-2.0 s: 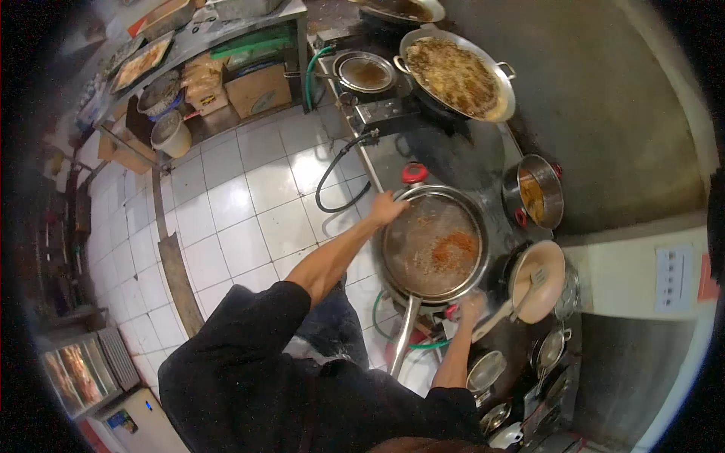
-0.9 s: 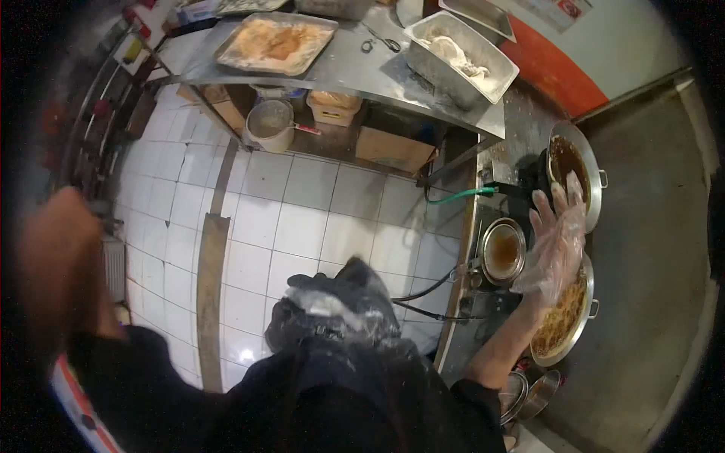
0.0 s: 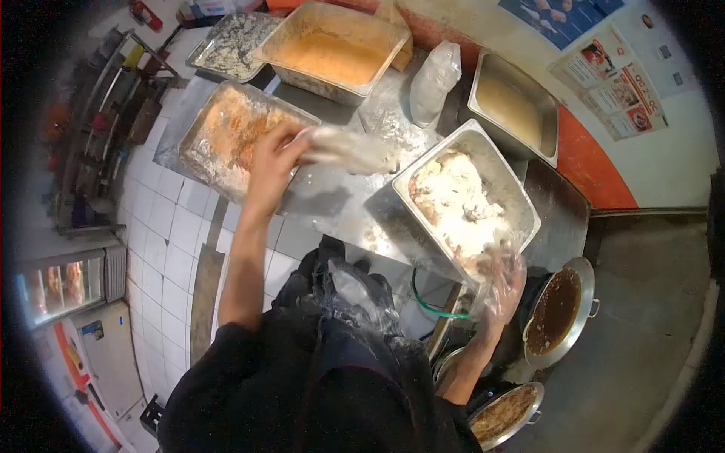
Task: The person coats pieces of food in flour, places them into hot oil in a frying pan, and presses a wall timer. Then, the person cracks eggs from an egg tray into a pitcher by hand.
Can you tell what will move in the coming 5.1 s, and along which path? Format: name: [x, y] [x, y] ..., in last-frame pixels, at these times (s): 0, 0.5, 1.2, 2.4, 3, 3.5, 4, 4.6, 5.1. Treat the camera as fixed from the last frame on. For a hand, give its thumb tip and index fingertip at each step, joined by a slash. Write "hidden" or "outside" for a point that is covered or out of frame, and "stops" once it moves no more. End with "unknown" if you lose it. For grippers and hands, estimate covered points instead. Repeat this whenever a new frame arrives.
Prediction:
steel pan of white flour: [464, 202] [482, 201] [455, 193] [470, 206] stops
clear plastic glove: [351, 149] [140, 144] hidden [312, 228] [301, 209] [305, 212] [302, 185] [324, 170] [333, 147]
left hand: [309, 135]/[313, 134] [124, 142]/[128, 142] [193, 186]/[197, 171] [299, 210]/[300, 209] [269, 188]/[268, 192] [295, 191]/[283, 190] [288, 205]/[279, 190] [303, 195]/[312, 194] [269, 138]/[338, 126]
right hand: [495, 262]/[507, 247] [440, 205]/[449, 198] [373, 180]/[395, 151] [358, 218]/[368, 202] [336, 205]/[350, 192] [317, 203]/[322, 182] [326, 190]/[334, 178] [313, 201]/[309, 185] [301, 218]/[305, 198]

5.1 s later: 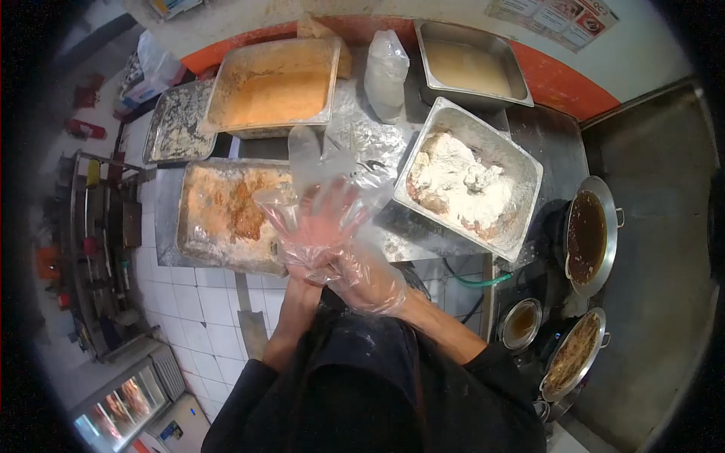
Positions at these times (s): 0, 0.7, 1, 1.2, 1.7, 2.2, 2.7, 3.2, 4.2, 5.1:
left hand: [260, 220]/[318, 174] [466, 151]/[442, 127] [471, 148]/[433, 124] [473, 137]/[437, 136] [462, 147]/[430, 138] [436, 190]/[436, 174] [467, 156]/[451, 162] [468, 143]/[434, 142] [458, 144]/[435, 152] [446, 165]/[448, 156]
right hand: [324, 275]/[320, 259] [465, 194]/[473, 183] [488, 166]/[501, 181] [480, 152]/[472, 157] [439, 157]/[437, 165] [479, 175]/[478, 186] [489, 188]/[472, 199] [468, 154]/[461, 163] [504, 175]/[494, 178] [463, 173]/[452, 176]

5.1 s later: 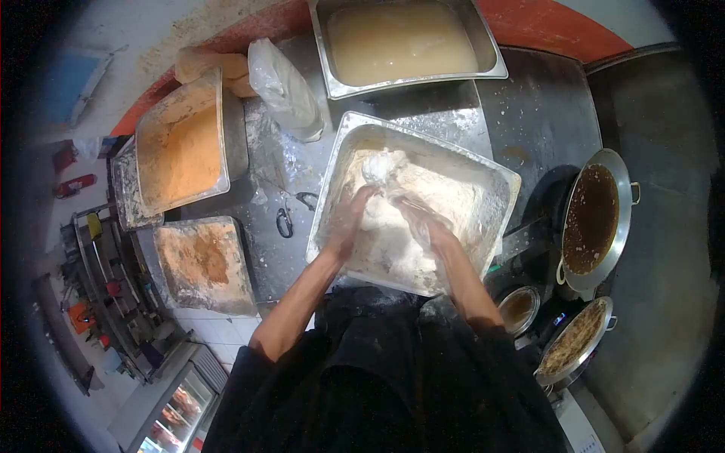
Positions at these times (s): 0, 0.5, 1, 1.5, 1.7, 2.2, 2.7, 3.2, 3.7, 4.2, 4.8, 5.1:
left hand: [373, 200]/[379, 180] [388, 210]/[387, 198] [385, 197]/[371, 190] [350, 183]/[353, 176] [379, 183]/[374, 179] [370, 209]/[375, 209] [365, 177]/[363, 169] [358, 204]/[367, 189] [369, 183]/[381, 177] [381, 175]/[390, 173] [357, 188]/[363, 169] [381, 193]/[382, 169]
right hand: [400, 201]/[397, 192] [410, 217]/[428, 219] [436, 229]/[444, 205] [469, 218]/[464, 175] [465, 211]/[441, 184] [432, 226]/[442, 220] [406, 218]/[431, 197] [430, 176]/[428, 171] [405, 209]/[425, 200] [421, 191]/[417, 194] [437, 184]/[427, 182] [420, 209]/[416, 210]

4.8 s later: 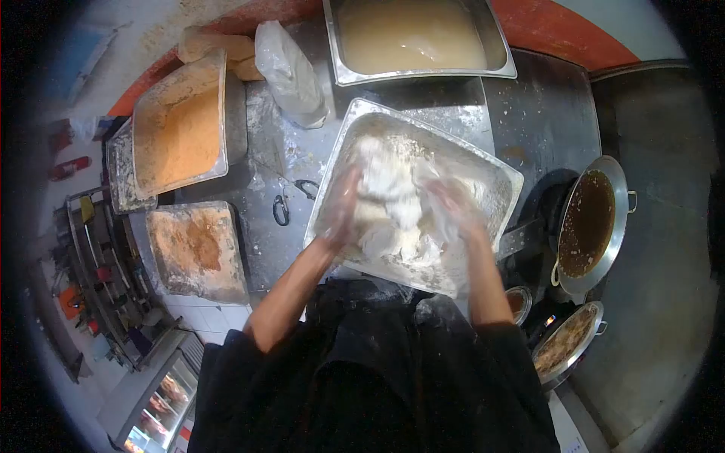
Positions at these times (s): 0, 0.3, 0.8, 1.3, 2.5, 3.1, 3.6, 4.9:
left hand: [362, 176]/[367, 158] [384, 184]/[386, 160] [372, 169]/[379, 153] [384, 203]/[387, 180] [372, 184]/[383, 176] [387, 194]/[394, 182] [387, 190]/[379, 172] [378, 208]/[379, 198]
right hand: [441, 178]/[430, 175] [421, 202]/[416, 204] [423, 162]/[428, 164] [417, 192]/[423, 198] [417, 201]/[411, 199] [431, 203]/[440, 184] [438, 194]/[447, 196] [448, 184]/[450, 184]

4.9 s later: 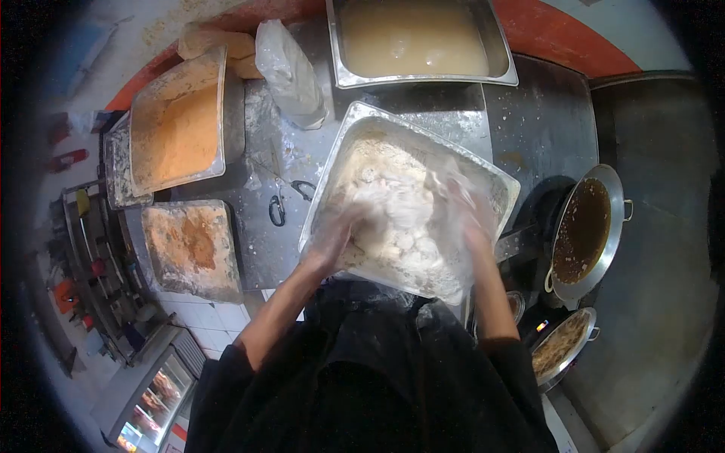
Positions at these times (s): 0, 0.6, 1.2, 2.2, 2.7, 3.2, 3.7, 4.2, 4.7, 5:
steel pan of white flour: [409, 204] [409, 204] [409, 204] [417, 216] [413, 201] [411, 200] [387, 179] [415, 209] [466, 238] [442, 227]
flour-coated food piece: hidden hidden hidden hidden hidden [440, 205] [582, 373] hidden hidden hidden
left hand: [375, 213]/[375, 202] [377, 194]/[384, 182] [381, 202]/[388, 174] [362, 238]/[366, 189] [386, 207]/[383, 178] [385, 212]/[376, 191] [348, 188]/[345, 163] [385, 215]/[364, 188] [427, 271]/[426, 238] [384, 253]/[371, 213]
right hand: [445, 190]/[446, 189] [421, 207]/[444, 207] [424, 191]/[417, 201] [462, 241]/[466, 225] [448, 200]/[452, 187] [439, 216]/[448, 206] [579, 384]/[580, 380] [560, 375]/[557, 378] [415, 272]/[433, 223] [399, 271]/[406, 248]

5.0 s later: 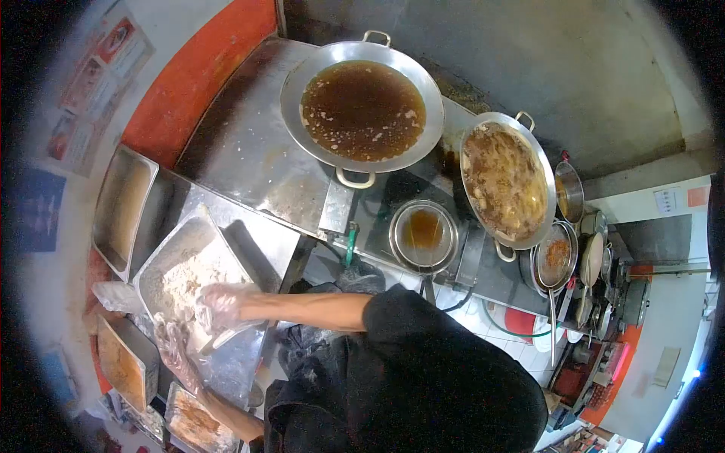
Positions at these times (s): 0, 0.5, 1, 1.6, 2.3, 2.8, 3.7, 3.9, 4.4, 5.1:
flour-coated food piece: [205, 314] [486, 157] hidden hidden hidden hidden hidden hidden hidden hidden
flour-coated food piece: hidden hidden hidden [198, 307] [497, 200] hidden hidden hidden hidden hidden
left hand: [173, 332]/[161, 320] [219, 303]/[200, 294] [220, 315]/[195, 306] [178, 306]/[171, 301] [182, 294]/[170, 286] [170, 314]/[157, 306] [195, 321]/[182, 310] [191, 306]/[174, 299] [188, 316]/[173, 311] [190, 317]/[177, 314]
right hand: [218, 329]/[213, 312] [485, 172]/[491, 161] [405, 128]/[411, 113] [205, 312]/[196, 298] [508, 205]/[518, 199] [243, 268]/[235, 238] [494, 151]/[504, 148] [503, 143]/[515, 138] [288, 217]/[286, 214] [281, 241]/[267, 209]

